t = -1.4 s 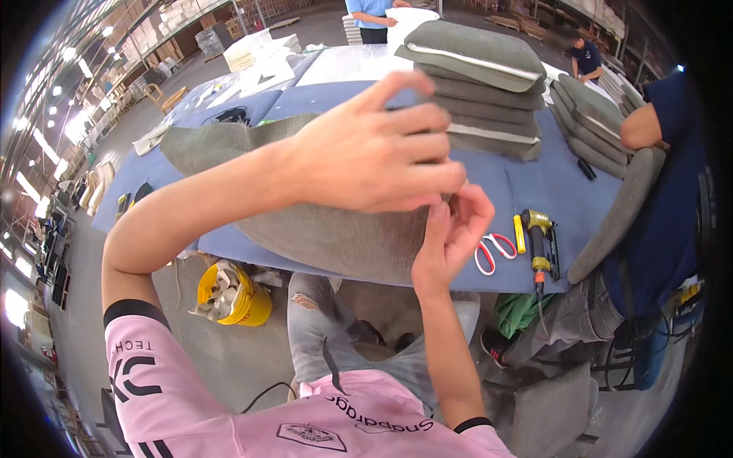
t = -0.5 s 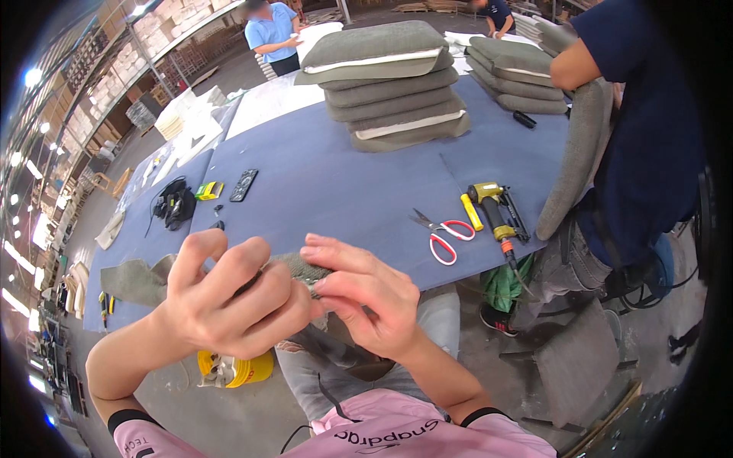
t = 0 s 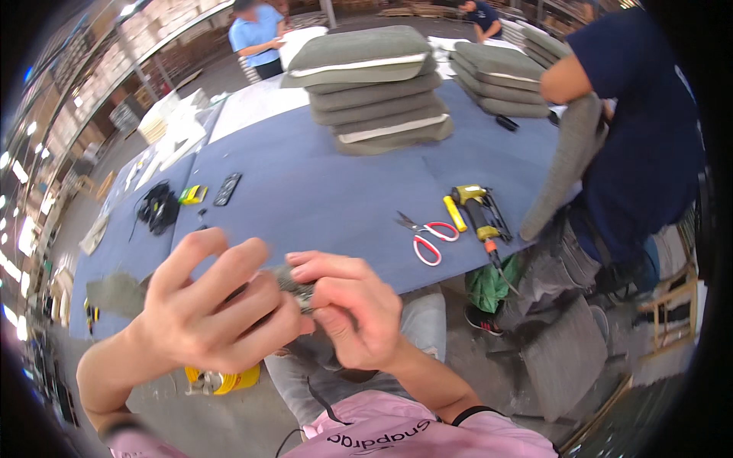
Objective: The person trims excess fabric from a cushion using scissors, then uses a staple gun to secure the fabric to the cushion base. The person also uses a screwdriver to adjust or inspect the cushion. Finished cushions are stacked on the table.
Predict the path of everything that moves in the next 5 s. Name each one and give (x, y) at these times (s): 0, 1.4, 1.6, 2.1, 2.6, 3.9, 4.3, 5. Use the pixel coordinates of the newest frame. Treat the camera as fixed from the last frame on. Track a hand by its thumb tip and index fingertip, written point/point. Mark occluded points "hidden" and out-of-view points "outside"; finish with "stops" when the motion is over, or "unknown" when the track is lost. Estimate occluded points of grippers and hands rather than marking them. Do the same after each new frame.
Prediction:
gray-green upholstered cushion: (269, 298) (235, 255) (238, 254) (233, 249) (236, 247) (238, 253) (241, 259) (362, 345)
yellow and blue screwdriver: (448, 200) (448, 200) (439, 201) (341, 190) (461, 223) (199, 141) (184, 87) (432, 200)
left hand: (312, 319)/(265, 305) (307, 198)/(260, 215) (309, 199)/(270, 215) (314, 182)/(284, 199) (315, 175)/(296, 201) (309, 172)/(328, 190) (311, 184)/(323, 192) (362, 336)/(348, 336)
right hand: (310, 305)/(311, 297) (433, 213)/(446, 207) (442, 210)/(451, 202) (379, 181)/(388, 163) (516, 249)/(508, 213) (258, 142)/(263, 122) (265, 88)/(275, 86) (424, 212)/(432, 207)

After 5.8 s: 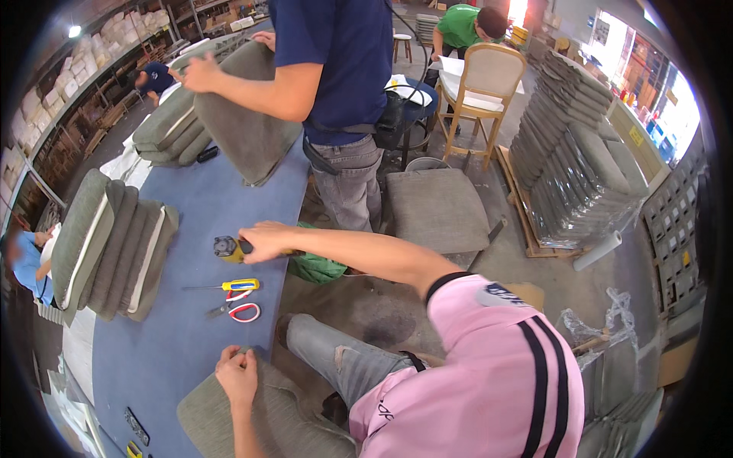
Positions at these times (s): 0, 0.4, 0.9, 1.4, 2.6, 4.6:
gray-green upholstered cushion: (269, 426) (269, 433) (257, 432) (251, 428) (248, 446) (200, 451)
yellow and black staple gun: (240, 247) (295, 337) (279, 353) (297, 353) (248, 249) (248, 249)
left hand: (248, 353)/(245, 367) (270, 359)/(265, 370) (267, 361)/(261, 373) (268, 362)/(263, 374) (226, 417)/(223, 429) outside/(123, 441)
right hand: (250, 261)/(247, 243) (338, 339)/(314, 330) (318, 358)/(295, 347) (329, 354)/(298, 346) (284, 441)/(221, 408) outside/(136, 454)

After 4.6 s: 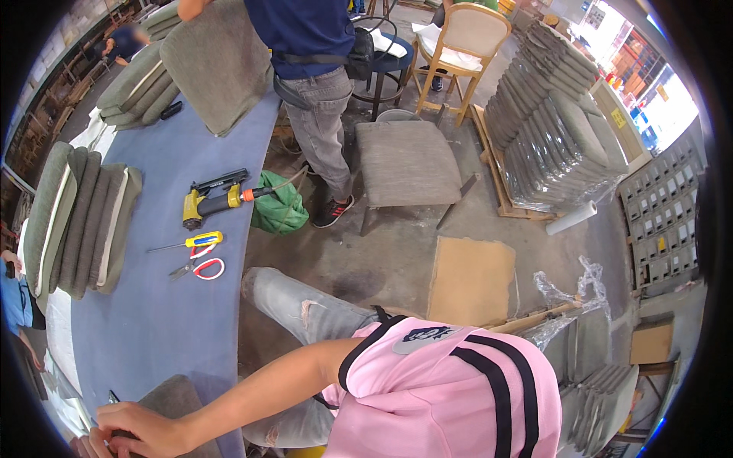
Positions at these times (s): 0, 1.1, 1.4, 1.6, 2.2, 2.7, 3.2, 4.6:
gray-green upholstered cushion: (172, 424) (177, 449) (179, 450) outside outside outside outside (242, 406)
yellow and black staple gun: (214, 200) (214, 200) (214, 200) (214, 200) (214, 200) (214, 200) (214, 200) (229, 257)
left hand: (120, 442)/(96, 423) outside outside outside outside (145, 457)/outside (150, 430)/(161, 450) (229, 316)/(228, 334)
right hand: (121, 447)/(114, 436) outside outside/(144, 454) outside (165, 452)/(147, 447) (166, 452)/(119, 423) (173, 412)/(134, 388) (247, 277)/(239, 261)

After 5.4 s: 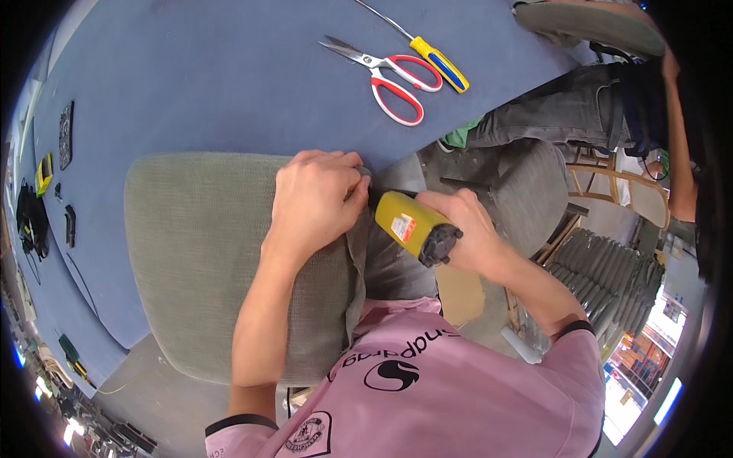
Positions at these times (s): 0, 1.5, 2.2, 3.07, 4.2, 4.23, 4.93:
gray-green upholstered cushion: (246, 269) outside outside hidden outside outside hidden
yellow and black staple gun: (418, 227) (465, 40) stops
left hand: (360, 178)/(349, 183) (202, 440)/(119, 447) outside outside outside outside unknown

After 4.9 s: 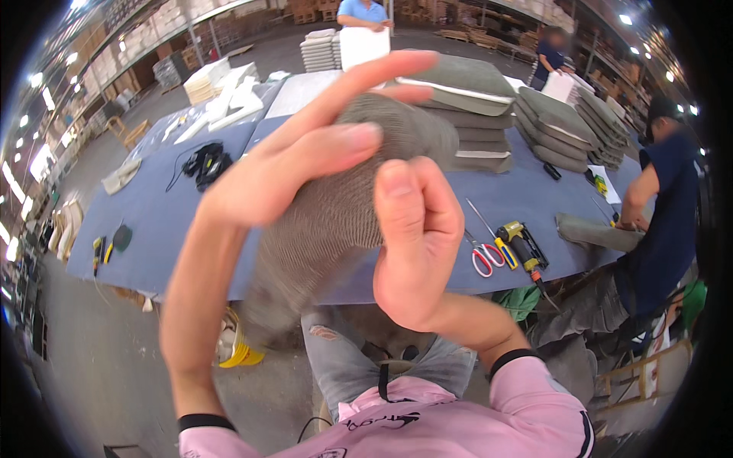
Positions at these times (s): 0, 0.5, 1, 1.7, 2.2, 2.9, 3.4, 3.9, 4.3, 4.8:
gray-green upholstered cushion: (332, 206) (376, 189) (390, 152) (398, 209) (390, 247) (393, 229) (380, 218) (390, 215) (390, 222) (393, 221)
yellow and blue screwdriver: (499, 243) (499, 243) (499, 243) (499, 243) (494, 244) (563, 140) (500, 112) (528, 106) (495, 132) (552, 117)
left hand: (369, 148)/(412, 84) (457, 142)/(463, 153) (440, 127)/(442, 150) (449, 203)/(447, 187) (458, 240)/(458, 216) (455, 218)/(439, 206) (449, 206)/(426, 202) (458, 206)/(432, 199) (454, 209)/(426, 201) (452, 210)/(428, 197)
right hand: (383, 178)/(372, 217) (449, 164)/(434, 184) (416, 161)/(426, 188) (439, 222)/(440, 232) (490, 253)/(498, 251) (566, 128)/(552, 118) (499, 125)/(495, 103) (522, 115)/(511, 108) (510, 132)/(497, 118) (546, 126)/(539, 110)

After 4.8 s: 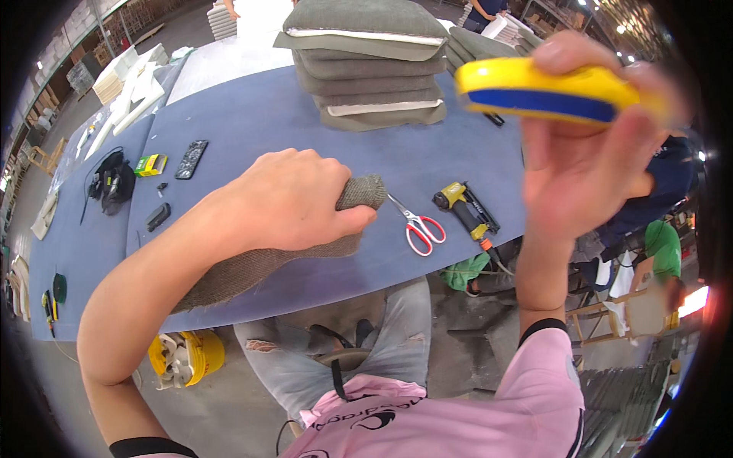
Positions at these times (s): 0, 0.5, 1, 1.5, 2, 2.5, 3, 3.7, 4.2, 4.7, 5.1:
gray-green upholstered cushion: (275, 246) (272, 261) (268, 265) (246, 223) (252, 232) (258, 244) (263, 247) (261, 245) (256, 289) (221, 220) (279, 255)
yellow and blue screwdriver: (584, 94) (453, 70) (437, 118) (409, 182) (407, 200) stops
yellow and black staple gun: (465, 210) (465, 210) (465, 210) (465, 210) (460, 203) (471, 273) (433, 268) (427, 254) (463, 268) (481, 213) (471, 216)
left hand: (355, 216)/(322, 196) (360, 234)/(329, 207) (358, 238)/(334, 207) (362, 148)/(360, 118) (359, 177)/(349, 131) (360, 187)/(342, 142) (349, 189)/(340, 148) (341, 207)/(342, 168) (386, 239)/(378, 198) (103, 74)/(110, 46) (303, 353)/(282, 336)
right hand: (526, 93)/(504, 54) (458, 62)/(426, 57) (455, 105)/(424, 102) (410, 186)/(417, 187) (451, 215)/(459, 188) (448, 298)/(445, 275) (380, 281)/(393, 254) (377, 282)/(385, 247) (438, 275)/(446, 253) (467, 198)/(475, 187) (372, 325)/(369, 314)

